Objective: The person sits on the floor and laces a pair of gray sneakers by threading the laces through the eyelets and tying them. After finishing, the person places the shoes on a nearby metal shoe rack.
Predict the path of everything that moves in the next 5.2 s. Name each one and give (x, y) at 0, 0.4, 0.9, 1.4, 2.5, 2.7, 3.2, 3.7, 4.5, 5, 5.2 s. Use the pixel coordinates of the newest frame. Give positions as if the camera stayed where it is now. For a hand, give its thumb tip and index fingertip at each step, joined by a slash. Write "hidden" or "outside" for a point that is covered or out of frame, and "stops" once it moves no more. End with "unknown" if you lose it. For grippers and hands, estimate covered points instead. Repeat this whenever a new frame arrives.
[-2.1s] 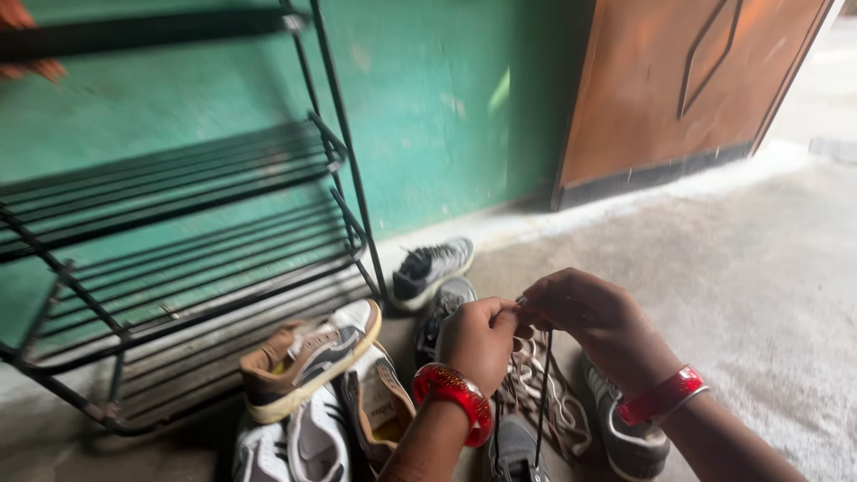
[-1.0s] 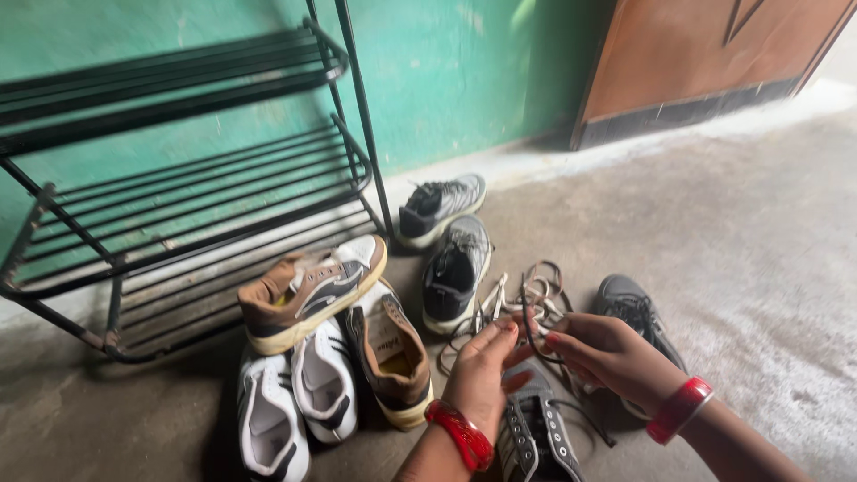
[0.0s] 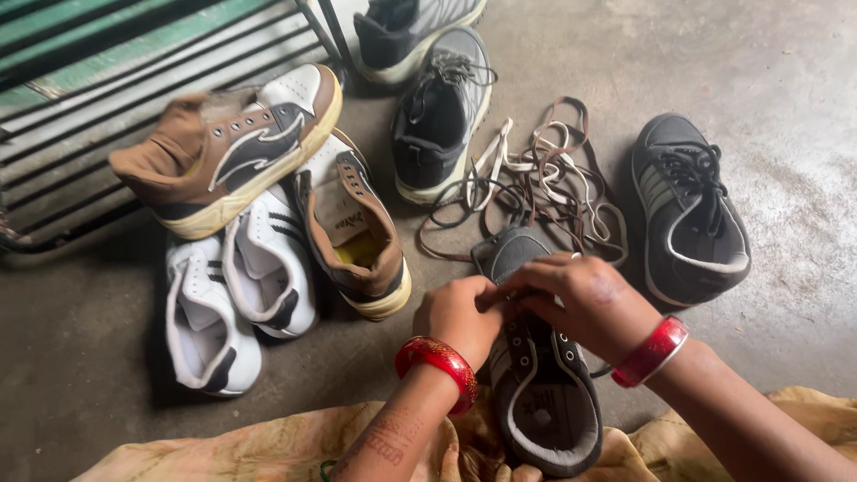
dark gray striped sneaker: (538, 355) (534, 349) (531, 352) (540, 340) (533, 327) (534, 321) (535, 316) (538, 311) (543, 315) (536, 340) (535, 334)
black shoelace: (516, 297) (525, 306) (506, 303) (509, 292) (543, 267) (539, 259) (533, 275) (535, 270) (552, 249) (482, 294) (506, 281)
left hand: (508, 303)/(500, 300) (550, 342)/(490, 308) (493, 323)/(490, 309) (497, 315)/(498, 302) (488, 292)/(482, 293) (491, 292)/(486, 281) (472, 269)/(468, 276) (506, 276)/(488, 265) (486, 253)/(488, 256) (413, 243)/(397, 230) (483, 298)/(484, 267)
right hand: (521, 308)/(507, 292) (538, 308)/(529, 289) (520, 313)/(523, 298) (523, 305)/(528, 293) (561, 261)/(566, 246) (555, 262)/(563, 245) (559, 283)/(568, 277) (567, 285)/(577, 294) (608, 227)/(631, 207) (547, 328)/(573, 287) (543, 324)/(591, 306)

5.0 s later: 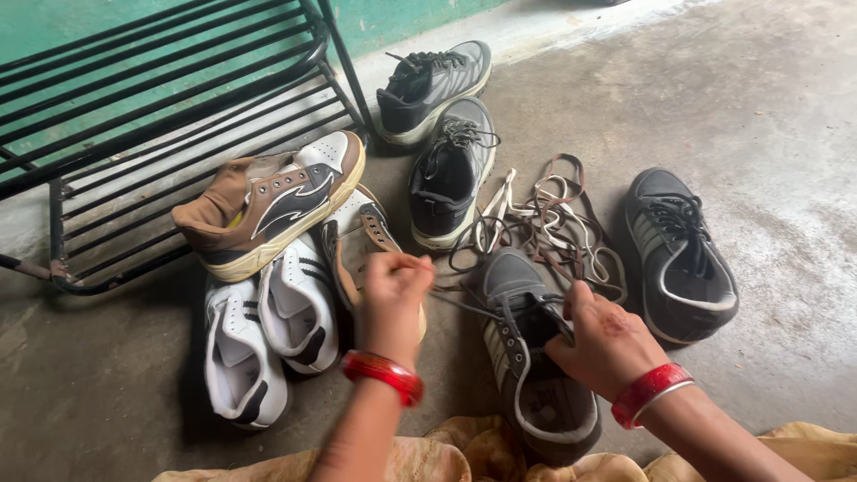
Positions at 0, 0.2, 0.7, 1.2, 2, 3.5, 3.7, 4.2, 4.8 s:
black shoelace: (489, 312) (510, 301) (468, 278) (487, 298) (490, 270) (520, 266) (514, 279) (505, 282) (527, 301)
left hand: (429, 267)/(415, 256) (490, 317)/(491, 289) (420, 234)/(434, 251) (500, 310)/(488, 322) (504, 277)/(512, 272) (448, 265)/(448, 274) (467, 260)/(465, 240) (520, 287)/(522, 280) (528, 306)/(521, 306)
right hand: (548, 344)/(570, 307) (545, 342)/(588, 325) (565, 344)/(590, 348) (546, 318)/(561, 278) (541, 327)/(550, 252) (610, 266)/(609, 272) (596, 284)/(596, 282) (539, 330)/(560, 299) (568, 312)/(555, 307)

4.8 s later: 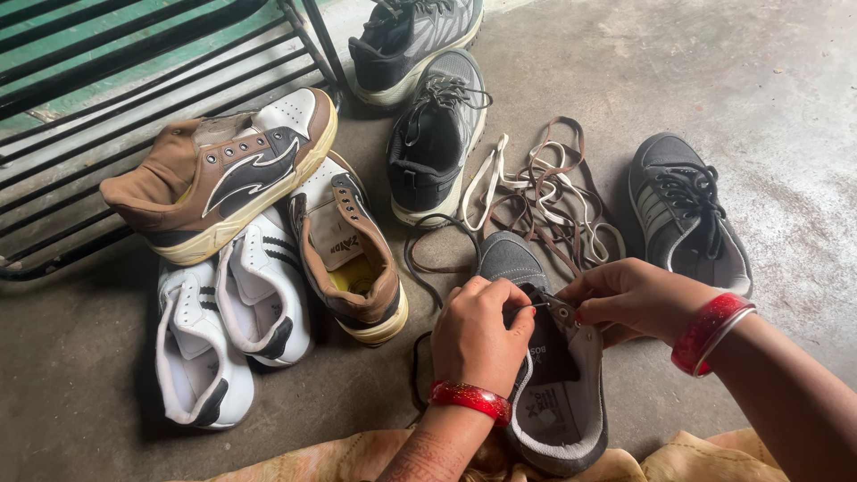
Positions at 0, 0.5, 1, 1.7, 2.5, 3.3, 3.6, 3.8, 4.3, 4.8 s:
black shoelace: (529, 303) (521, 308) (536, 306) (537, 287) (541, 302) (563, 295) (562, 294) (571, 294) (574, 283) (567, 301)
left hand: (530, 309)/(522, 309) (533, 312)/(524, 312) (536, 319)/(529, 308) (530, 319)/(494, 269) (527, 319)/(474, 242) (524, 319)/(493, 270) (520, 318)/(490, 271) (529, 312)/(495, 272) (562, 314)/(567, 273) (446, 239)/(467, 245)
right hand: (573, 311)/(558, 303) (571, 313)/(556, 307) (546, 306)/(556, 304) (553, 295)/(545, 266) (552, 306)/(549, 288) (614, 260)/(613, 239) (593, 271)/(584, 260) (625, 245)/(619, 232) (606, 230)/(559, 233) (615, 257)/(619, 253)

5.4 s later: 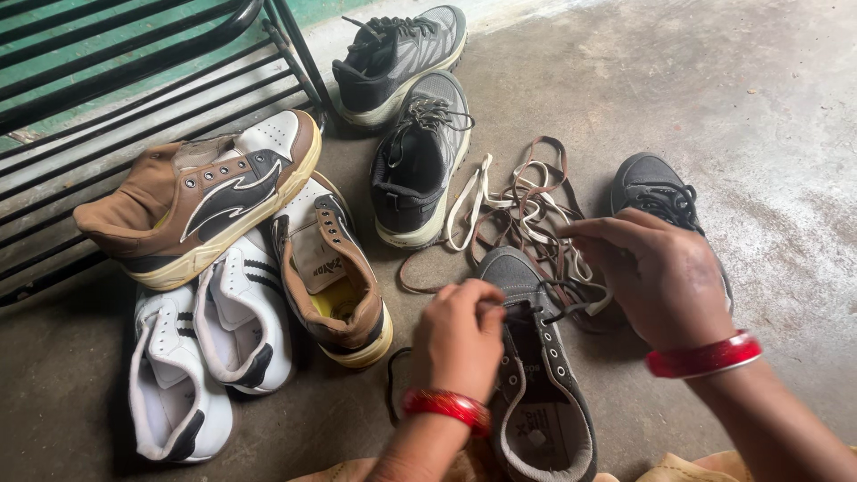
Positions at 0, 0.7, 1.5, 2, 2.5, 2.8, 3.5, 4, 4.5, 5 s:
dark gray striped sneaker: (532, 366) (530, 368) (528, 369) (524, 371) (527, 374) (526, 376) (525, 374) (521, 364) (524, 380) (514, 368)
black shoelace: (549, 312) (506, 323) (501, 327) (501, 331) (498, 329) (498, 326) (500, 324) (477, 309) (457, 359) (479, 351)
left hand: (506, 308)/(502, 301) (492, 347)/(485, 336) (487, 345)/(490, 335) (486, 347)/(491, 336) (498, 351)/(486, 341) (489, 343)/(484, 334) (494, 341)/(492, 332) (455, 281)/(457, 283) (377, 300)/(386, 310) (484, 383)/(458, 379)
right hand: (579, 250)/(565, 229) (523, 337)/(518, 320) (508, 346)/(509, 330) (512, 346)/(522, 320) (517, 348)/(518, 316) (515, 348)/(518, 324) (518, 344)/(519, 319) (498, 335)/(496, 314) (511, 376)/(545, 311) (554, 397)/(556, 348)

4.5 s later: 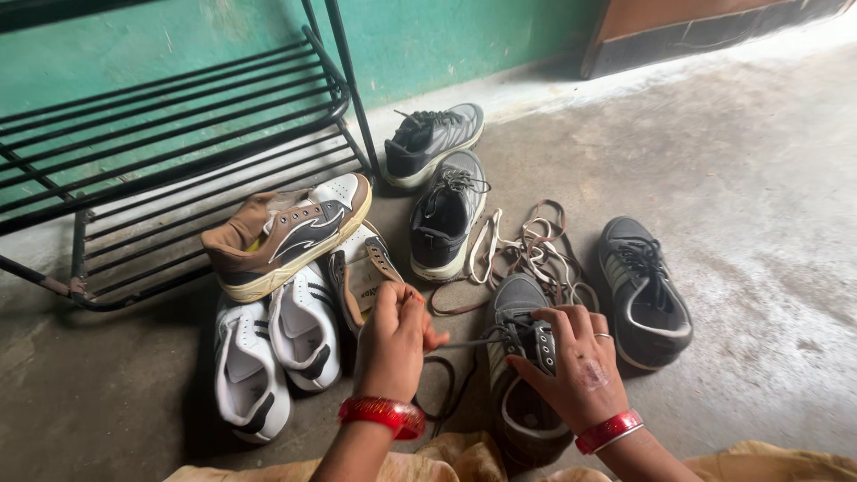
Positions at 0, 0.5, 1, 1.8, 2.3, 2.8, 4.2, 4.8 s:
dark gray striped sneaker: (525, 364) (518, 370) (521, 370) (523, 355) (502, 369) (499, 379) (499, 374) (513, 370)
black shoelace: (475, 341) (490, 344) (491, 342) (460, 367) (486, 327) (504, 325) (502, 338) (504, 329)
left hand: (418, 295)/(424, 305) (495, 368)/(474, 367) (500, 367)/(483, 378) (425, 313)/(414, 332) (483, 340)/(465, 330) (494, 319)/(499, 330) (491, 337)/(495, 331) (502, 334)/(500, 337)
right hand: (515, 363)/(540, 312) (550, 394)/(552, 355) (551, 379)/(550, 367) (564, 365)/(560, 350) (529, 390)/(530, 347) (528, 366)/(524, 305) (511, 371)/(527, 346) (551, 346)/(538, 340)

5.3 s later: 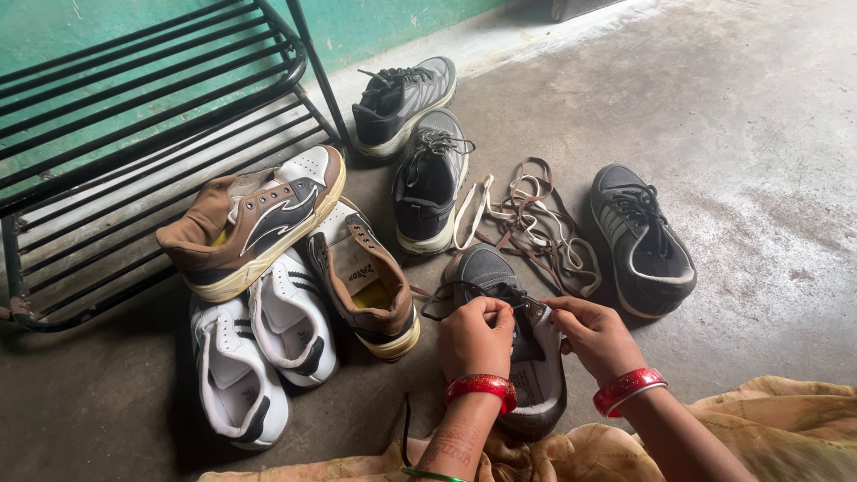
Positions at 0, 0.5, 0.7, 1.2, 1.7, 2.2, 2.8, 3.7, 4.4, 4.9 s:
black shoelace: (506, 300) (501, 297) (505, 297) (538, 303) (564, 308) (529, 302) (526, 305) (520, 305) (524, 300) (529, 307)
left hand: (506, 308)/(504, 310) (512, 311)/(508, 306) (514, 311)/(510, 306) (486, 300)/(472, 294) (520, 351)/(484, 312) (515, 322)/(495, 309) (450, 305)/(455, 304) (443, 299)/(460, 316) (553, 308)/(547, 288) (544, 317)/(549, 316)
right hand: (555, 311)/(539, 308) (553, 311)/(530, 302) (535, 314)/(529, 301) (623, 274)/(615, 269) (705, 242)/(703, 232) (559, 333)/(550, 305) (606, 320)/(616, 318) (588, 311)/(589, 303) (570, 328)/(559, 309) (572, 322)/(560, 326)

